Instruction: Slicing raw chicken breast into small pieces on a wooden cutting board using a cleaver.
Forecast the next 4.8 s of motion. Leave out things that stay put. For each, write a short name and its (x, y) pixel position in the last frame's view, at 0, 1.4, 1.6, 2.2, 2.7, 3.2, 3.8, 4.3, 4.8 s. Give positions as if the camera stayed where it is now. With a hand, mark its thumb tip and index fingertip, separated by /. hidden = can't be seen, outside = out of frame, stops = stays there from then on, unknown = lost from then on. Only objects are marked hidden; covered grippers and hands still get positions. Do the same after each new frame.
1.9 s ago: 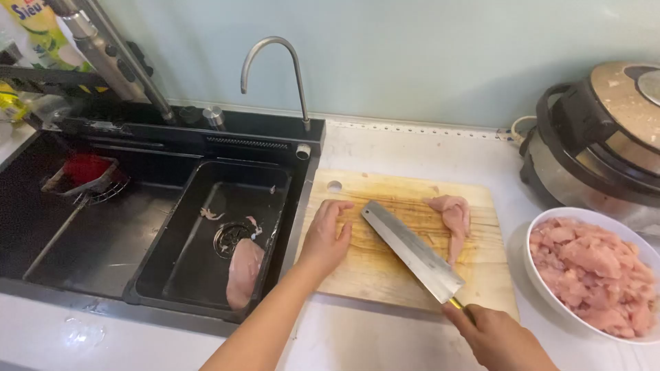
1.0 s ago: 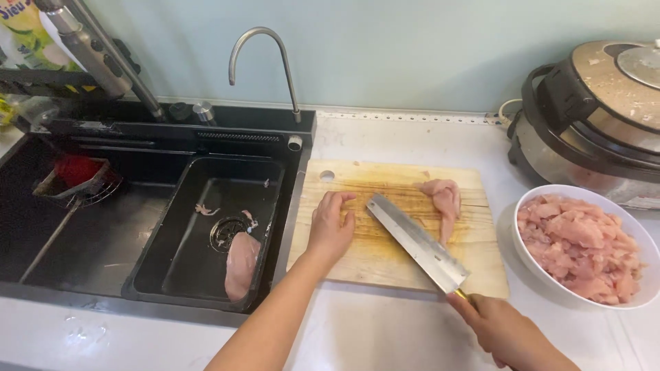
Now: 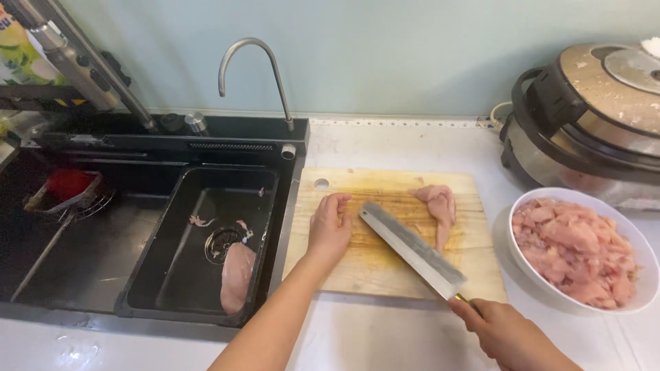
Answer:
steel cleaver: (417, 255) hidden (466, 263) (471, 238) (458, 219) (404, 217) (380, 179) (389, 211) (365, 179)
short raw chicken strip: (430, 193) (430, 193) (430, 193) (429, 182) (425, 166) (379, 194) (384, 187) (368, 198) hidden
left hand: (348, 216)/(348, 199) (625, 259)/(655, 254) (539, 189)/(544, 181) (422, 177)/(423, 184) (406, 156)/(398, 172) (372, 192)/(366, 192) (378, 187)/(370, 185) (362, 195)/(357, 197) (363, 194)/(360, 192)

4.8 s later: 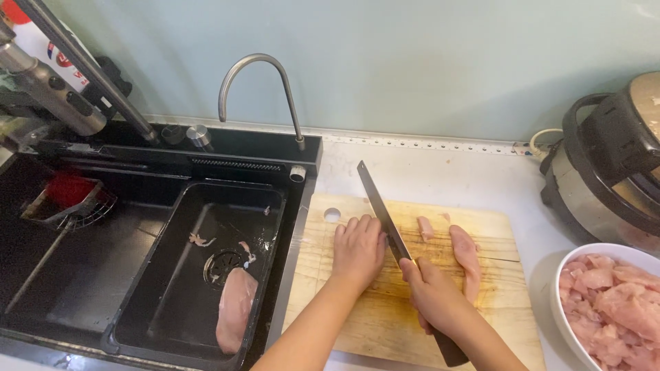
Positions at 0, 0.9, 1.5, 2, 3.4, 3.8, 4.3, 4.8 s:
steel cleaver: (386, 218) (389, 259) (443, 239) (423, 256) (442, 241) (438, 246) (425, 303) (445, 250)
left hand: (383, 236)/(379, 232) (366, 240)/(360, 235) (363, 249)/(361, 235) (374, 260)/(368, 254) (366, 237)/(361, 237) (327, 242)/(327, 237) (335, 257)/(334, 248) (319, 230)/(319, 225)
right hand: (404, 265)/(407, 286) (409, 307)/(412, 330) (476, 287)/(463, 312) (449, 305)/(448, 324) (464, 303)/(465, 318) (481, 337)/(485, 344) outside (478, 345)/outside

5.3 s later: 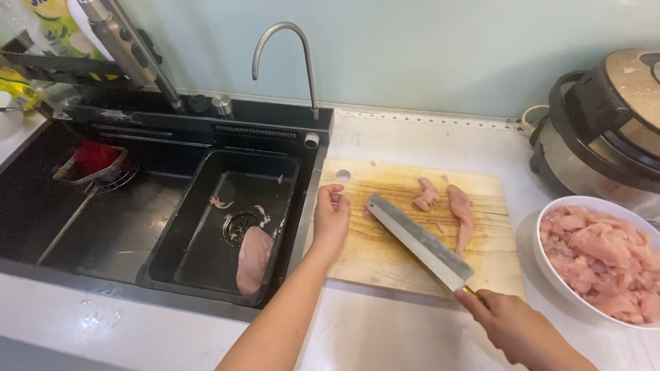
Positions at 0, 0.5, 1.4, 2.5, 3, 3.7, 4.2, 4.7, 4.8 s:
steel cleaver: (423, 245) (444, 224) (455, 216) (475, 221) (452, 205) (510, 194) (429, 237) (451, 214) (426, 252)
small raw chicken piece: (373, 205) (373, 205) (400, 215) hidden hidden hidden hidden hidden hidden
small raw chicken piece: (421, 203) (421, 203) (421, 203) (432, 205) (384, 203) (384, 211) stops
left hand: (348, 200)/(343, 190) (350, 197)/(345, 187) (395, 220)/(390, 210) (429, 215)/(436, 202) (379, 216)/(376, 192) (445, 201)/(446, 184) (332, 196)/(333, 179) (350, 204)/(350, 188) (351, 205)/(351, 188)
right hand: (458, 296)/(477, 323) (471, 285)/(481, 306) (486, 269)/(485, 304) (497, 278)/(493, 311) (477, 269)/(482, 296) (526, 262)/(521, 294) (460, 286)/(482, 317) (470, 286)/(482, 308) (457, 305)/(481, 329)

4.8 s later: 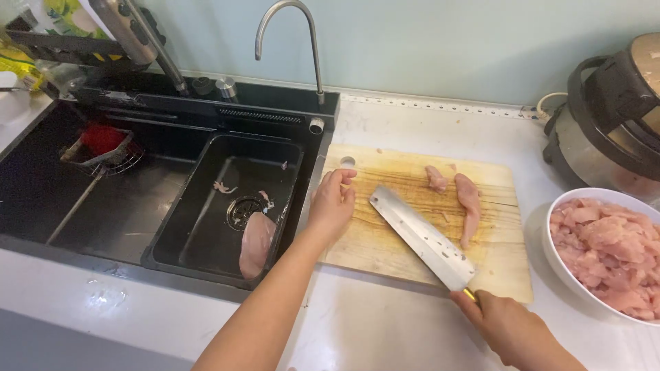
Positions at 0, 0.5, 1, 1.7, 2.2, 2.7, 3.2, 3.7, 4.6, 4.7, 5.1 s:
steel cleaver: (427, 241) (442, 207) (436, 239) (453, 211) (450, 226) (456, 208) (476, 209) (470, 216) (460, 211) (442, 247) (443, 243)
small raw chicken piece: (385, 199) (385, 199) (385, 199) (389, 183) (392, 172) hidden hidden hidden hidden hidden hidden
small raw chicken piece: (434, 184) (434, 184) (434, 184) (434, 184) (434, 184) (434, 184) (444, 185) (390, 188) (390, 194) stops
left hand: (352, 192)/(352, 175) (353, 193)/(354, 179) (357, 193)/(357, 177) (399, 209)/(394, 184) (406, 174)/(405, 169) (598, 272)/(598, 269) (449, 188)/(450, 171) (396, 195)/(392, 179) (365, 208)/(361, 188) (369, 210)/(366, 191) (367, 213)/(365, 193)
right hand: (456, 296)/(480, 321) (469, 270)/(484, 301) (466, 291)/(479, 315) (483, 256)/(482, 296) (494, 269)/(496, 313) (499, 268)/(490, 306) (503, 261)/(488, 296) (501, 277)/(492, 309) (476, 283)/(488, 307) (470, 304)/(485, 323) (476, 296)/(486, 326)

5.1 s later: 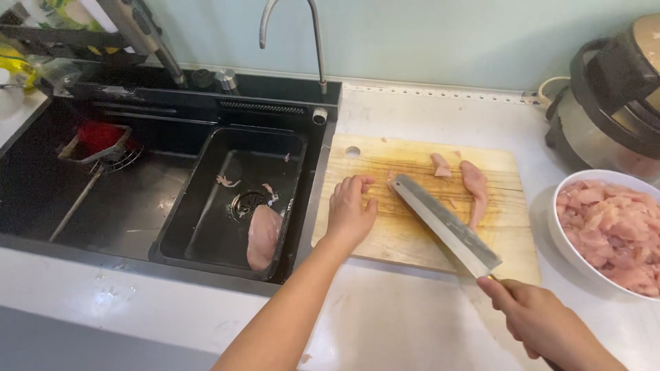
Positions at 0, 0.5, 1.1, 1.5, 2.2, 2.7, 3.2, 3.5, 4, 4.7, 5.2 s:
steel cleaver: (450, 229) (451, 216) (488, 181) (472, 188) (484, 192) (484, 199) (445, 222) (462, 222) (479, 195) (485, 178) (464, 176)
small raw chicken piece: (392, 180) (392, 180) (402, 190) (428, 193) hidden hidden hidden hidden hidden hidden hidden
small raw chicken piece: (442, 171) (442, 171) (442, 171) hidden hidden (440, 167) (426, 176) (417, 183) (417, 183) (423, 186) hidden
left hand: (373, 202)/(371, 183) (374, 200)/(369, 182) (397, 186)/(392, 171) (430, 204)/(432, 186) (476, 157)/(481, 146) (430, 178)/(435, 164) (379, 184)/(378, 168) (382, 193)/(382, 178) (385, 186)/(385, 171) (417, 192)/(416, 170) (600, 188)/(607, 170)
right hand: (484, 279)/(494, 307) (486, 280)/(502, 286) (517, 237)/(517, 275) (500, 238)/(496, 272) (507, 249)/(500, 280) (509, 256)/(503, 285) (490, 254)/(497, 266) (494, 266)/(510, 293) (514, 264)/(526, 290) (517, 228)/(516, 268) (501, 247)/(501, 282)

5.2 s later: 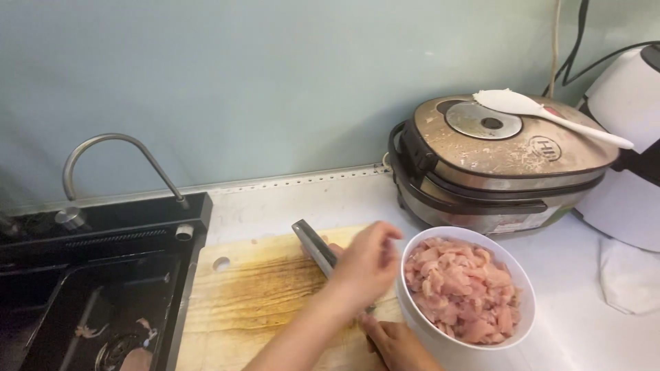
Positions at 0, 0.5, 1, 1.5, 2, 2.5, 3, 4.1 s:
steel cleaver: (322, 255) (372, 290) (357, 262) (315, 265) (320, 296) (321, 310) (319, 292) (342, 279)
small raw chicken piece: (303, 247) (303, 247) (293, 258) (272, 280) (272, 280) (272, 280) (272, 280) hidden
left hand: (397, 258)/(401, 240) (367, 236)/(372, 224) (289, 262)/(295, 239) (244, 291)/(230, 267) (240, 303)/(231, 282) (243, 301)/(234, 282) (243, 299)/(236, 279) (484, 301)/(489, 291)
right hand: (365, 318)/(375, 353) (389, 317)/(390, 349) (387, 309)/(390, 346) (348, 333)/(366, 331) (357, 337)/(382, 362) (361, 362)/(383, 365) (362, 336)/(385, 363) (396, 323)/(396, 351)

